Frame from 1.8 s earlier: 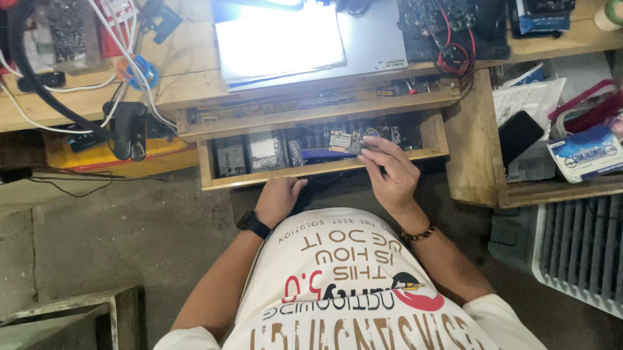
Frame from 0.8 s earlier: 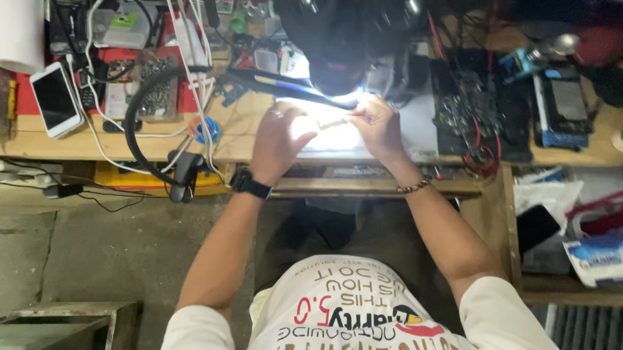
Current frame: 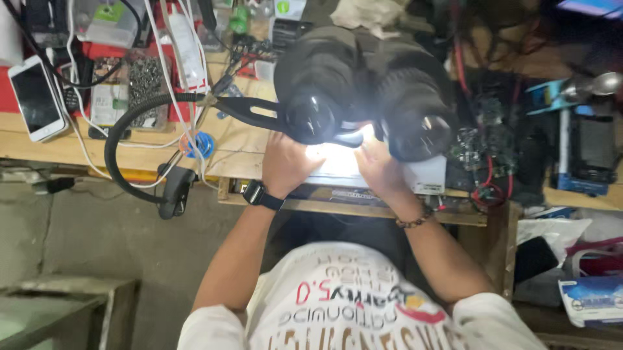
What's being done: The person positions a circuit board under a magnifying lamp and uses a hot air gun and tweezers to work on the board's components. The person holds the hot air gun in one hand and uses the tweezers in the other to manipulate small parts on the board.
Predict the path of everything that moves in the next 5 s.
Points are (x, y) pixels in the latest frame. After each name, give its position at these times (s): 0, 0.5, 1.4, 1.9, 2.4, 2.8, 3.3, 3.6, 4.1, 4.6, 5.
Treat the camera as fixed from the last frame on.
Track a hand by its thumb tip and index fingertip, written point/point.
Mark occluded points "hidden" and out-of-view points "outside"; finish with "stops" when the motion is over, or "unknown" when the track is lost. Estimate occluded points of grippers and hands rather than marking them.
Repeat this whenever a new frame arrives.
wooden tool drawer with yellow mat: (352, 200) (352, 200) (352, 200) (352, 200) (352, 200) (352, 200) (352, 200) (352, 200) (352, 200) (359, 191) (358, 188)
black gooseneck clamp lamp: (212, 101) (224, 107) (197, 57) stops
left hand: (322, 159)/(312, 135) (324, 155)/(313, 131) (300, 104)/(298, 92) (327, 130)/(319, 118) (319, 143)/(307, 139) (328, 152)/(309, 137) (329, 148)/(331, 122) (331, 153)/(321, 132) (336, 152)/(335, 133) (336, 149)/(331, 123) (336, 148)/(332, 119)
right hand: (359, 147)/(362, 132) (352, 150)/(363, 143) (364, 100)/(373, 91) (327, 116)/(331, 102) (340, 123)/(346, 106) (373, 153)/(382, 133) (393, 190)/(392, 184) (417, 199)/(420, 196) (431, 209)/(436, 203) (393, 206)/(407, 194) (391, 203)/(404, 191)

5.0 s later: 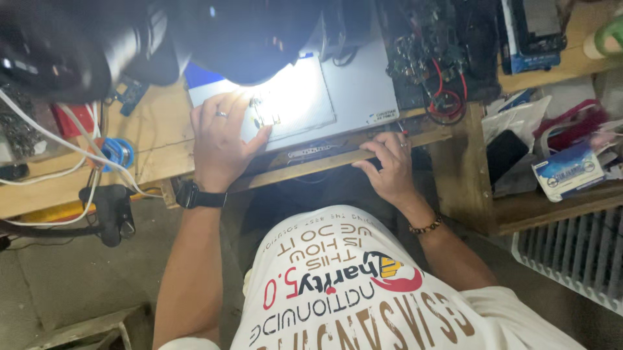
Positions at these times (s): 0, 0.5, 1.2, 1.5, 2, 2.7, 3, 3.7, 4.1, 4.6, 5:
wooden tool drawer with yellow mat: (313, 158) (312, 161) (313, 192) (318, 175) stops
small purple and white tube: hidden hidden (342, 190) (342, 190) (356, 180) (309, 105) (322, 107) hidden hidden hidden hidden
left hand: (270, 127)/(252, 95) (268, 133)/(249, 102) (265, 131)/(244, 95) (266, 130)/(245, 94) (270, 134)/(245, 104) (267, 122)/(245, 99) (263, 124)/(247, 98) (256, 122)/(246, 123) (254, 120)/(245, 119) (260, 122)/(246, 100) (263, 122)/(244, 106)
right hand: (353, 163)/(363, 147) (329, 176)/(349, 159) (366, 238)/(368, 224) (401, 165)/(403, 161) (349, 183)/(353, 174) (304, 110)/(304, 102) (301, 103)/(306, 98) (295, 114)/(296, 93) (298, 120)/(299, 101) (300, 132)/(303, 103) (299, 121)/(295, 107)

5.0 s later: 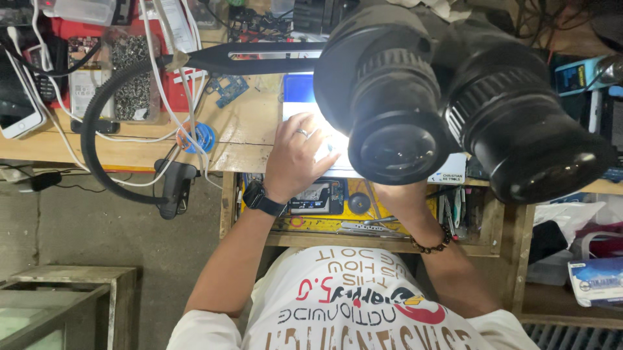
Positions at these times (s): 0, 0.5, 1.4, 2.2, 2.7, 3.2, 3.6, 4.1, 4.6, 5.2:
small phone circuit board: (332, 145) (336, 145) (337, 146) (333, 146) (333, 146) (333, 145) (335, 144) (342, 144) (336, 133) (341, 134)
small purple and white tube: hidden (356, 153) (357, 146) (360, 149) (371, 164) (371, 162) (373, 162) (406, 203) (418, 195) (422, 192)
left hand: (337, 154)/(327, 135) (339, 157)/(328, 136) (339, 157)/(329, 136) (336, 155)/(327, 138) (337, 154)/(328, 138) (337, 153)/(327, 137) (338, 153)/(328, 136) (341, 153)/(336, 132) (333, 147)/(331, 120) (337, 147)/(335, 123)
right hand: (369, 163)/(372, 152) (357, 157)/(359, 151) (358, 150)/(363, 149) (361, 149)/(364, 142) (371, 158)/(369, 156) (366, 157)/(367, 151) (366, 157)/(369, 156) (403, 197)/(404, 187) (419, 197)/(424, 185) (492, 220)/(495, 215)

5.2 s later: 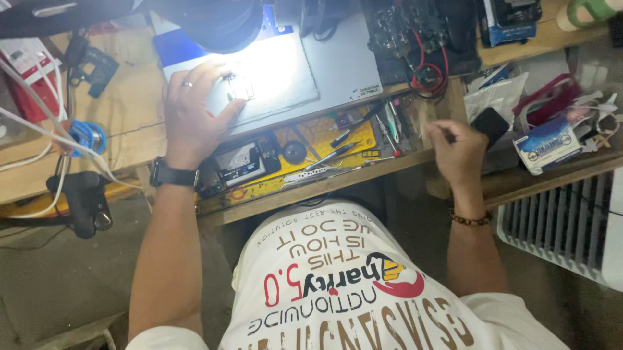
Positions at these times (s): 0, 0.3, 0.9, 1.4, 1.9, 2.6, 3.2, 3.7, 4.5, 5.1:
small phone circuit board: (237, 87) (239, 85) (244, 87) (224, 77) (206, 111) (206, 111) (206, 111) (206, 111) (194, 118) (174, 135)
slim silver tweezers-like tool: hidden hidden hidden (438, 135) (362, 124) (384, 154) (349, 157) (289, 111) (281, 136) (297, 140)
black hot air gun: hidden hidden hidden hidden hidden hidden hidden outside outside (68, 166)
left hand: (242, 102)/(227, 75) (242, 102)/(227, 73) (246, 106)/(229, 79) (238, 91)/(215, 61) (224, 157)/(205, 115) outside outside outside outside (149, 146)/(95, 137)
right hand: (428, 121)/(430, 116) (408, 128)/(406, 119) (398, 115)/(406, 105) (424, 153)/(421, 146) (345, 126)/(333, 119) (365, 155)/(358, 148) (329, 167)/(323, 160) (271, 119)/(261, 104) (245, 131)/(232, 94) (281, 136)/(275, 129)

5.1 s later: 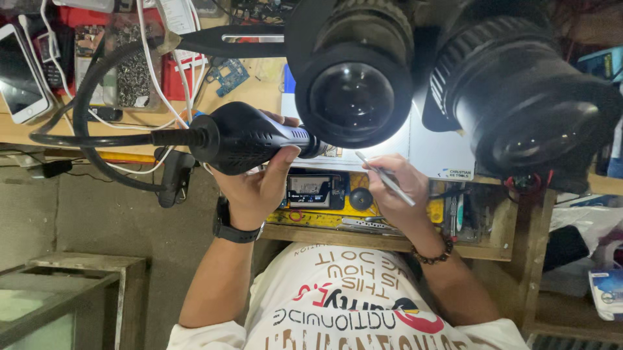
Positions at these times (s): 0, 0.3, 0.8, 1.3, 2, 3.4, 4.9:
left hand: (302, 145)/(276, 127) (299, 147)/(280, 134) (300, 148)/(276, 128) (301, 151)/(277, 131) (300, 153)/(278, 135) (289, 149)/(265, 130) (295, 150)/(270, 127)
right hand: (373, 171)/(372, 163) (366, 170)/(366, 162) (364, 174)/(359, 165) (363, 175)/(360, 167) (364, 170)/(365, 164) stops

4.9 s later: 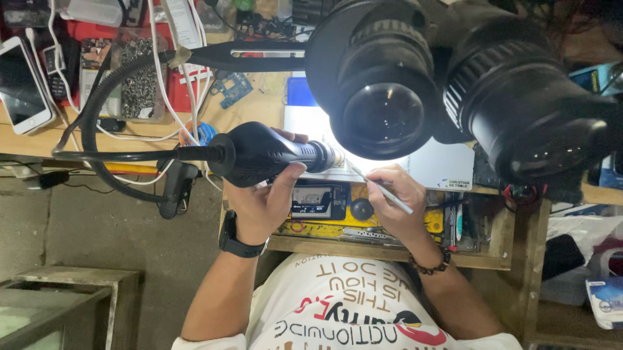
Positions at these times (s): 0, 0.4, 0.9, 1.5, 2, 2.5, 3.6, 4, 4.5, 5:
slim silver tweezers-like tool: (383, 190) (384, 189) (384, 190) (384, 189) (383, 188) (387, 185) (393, 184) (380, 177) stops
black hot air gun: (266, 155) (255, 155) (260, 154) (265, 154) (265, 153) (257, 155) (279, 139) (263, 149) (264, 151) (266, 153)
left hand: (303, 163)/(279, 141) (296, 164)/(270, 141) (302, 161)/(280, 139) (305, 161)/(284, 145) (304, 162)/(283, 144) (296, 158)/(278, 145) (313, 150)/(296, 132) (305, 160)/(280, 135) (305, 161)/(278, 136) (307, 163)/(284, 142)

